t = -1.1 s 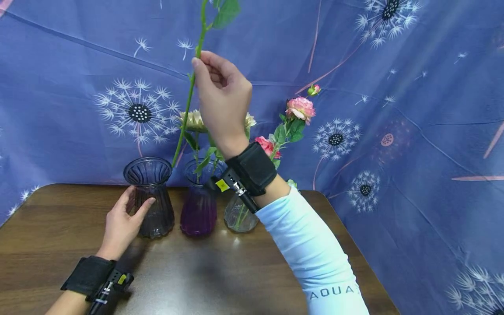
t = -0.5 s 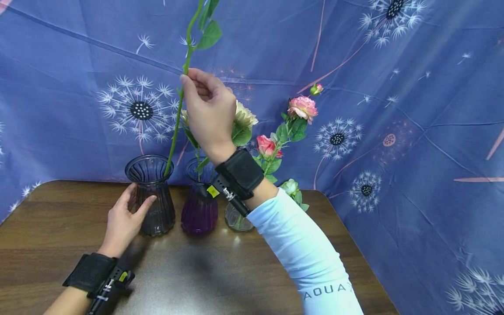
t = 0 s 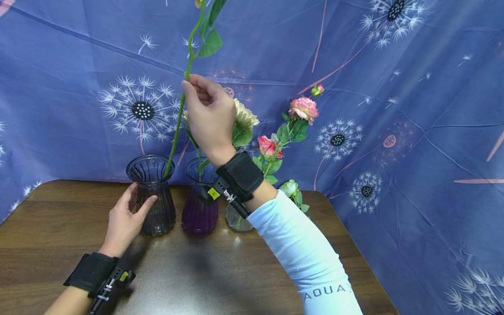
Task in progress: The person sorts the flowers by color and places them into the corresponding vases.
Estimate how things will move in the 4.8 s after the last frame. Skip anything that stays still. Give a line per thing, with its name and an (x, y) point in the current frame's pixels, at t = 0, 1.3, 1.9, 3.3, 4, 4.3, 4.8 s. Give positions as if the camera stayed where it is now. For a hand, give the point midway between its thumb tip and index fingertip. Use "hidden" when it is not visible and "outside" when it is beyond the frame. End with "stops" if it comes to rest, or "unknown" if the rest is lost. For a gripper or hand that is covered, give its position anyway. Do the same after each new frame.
pale green rose with long stem: (189, 70) (183, 90) (179, 105) (168, 128) (167, 133) (165, 137) (163, 138)
right hand: (189, 79) (181, 100) (177, 116) (168, 140) (167, 147) (165, 150) (164, 151)

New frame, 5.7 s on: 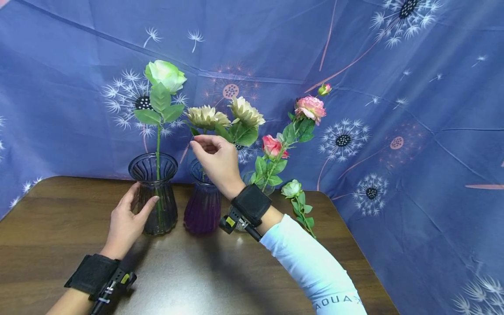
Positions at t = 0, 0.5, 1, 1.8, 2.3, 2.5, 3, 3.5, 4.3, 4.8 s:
right hand: (196, 140) (236, 144) (274, 162) (307, 201) (318, 219) (320, 224) (320, 232) (318, 235) (321, 237) (323, 231)

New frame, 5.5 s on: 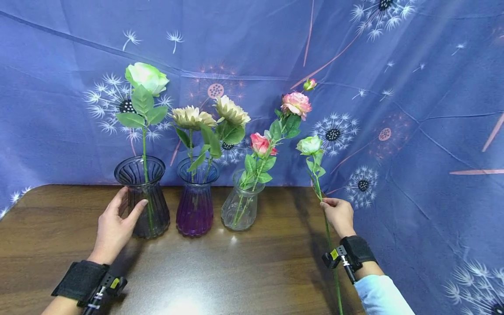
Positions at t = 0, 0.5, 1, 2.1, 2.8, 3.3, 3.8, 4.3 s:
pale green rose with long stem: (322, 200) (336, 186) (340, 166) (310, 96) (260, 47) (216, 38) (190, 38) (188, 37)
right hand: (330, 203) (344, 184) (348, 165) (313, 101) (262, 46) (222, 14) (193, 13) (189, 29)

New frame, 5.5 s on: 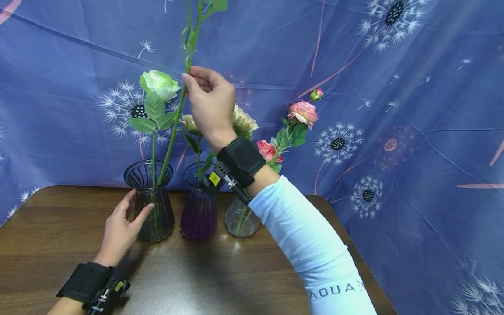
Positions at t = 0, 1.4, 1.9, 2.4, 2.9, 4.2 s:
pale green rose with long stem: (187, 70) (173, 100) (172, 107) (168, 119) (165, 127) (167, 131)
right hand: (188, 71) (173, 106) (171, 116) (167, 129) (165, 138) (166, 147)

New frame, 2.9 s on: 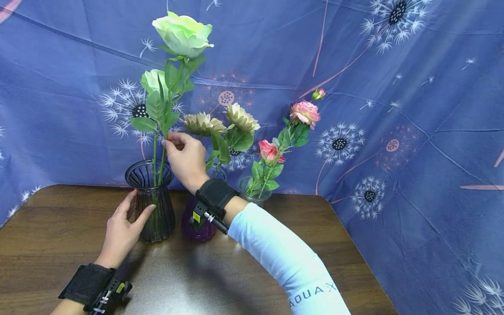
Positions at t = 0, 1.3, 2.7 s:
pale green rose with long stem: (167, 127) (168, 131) (177, 130)
right hand: (166, 137) (167, 147) (220, 177)

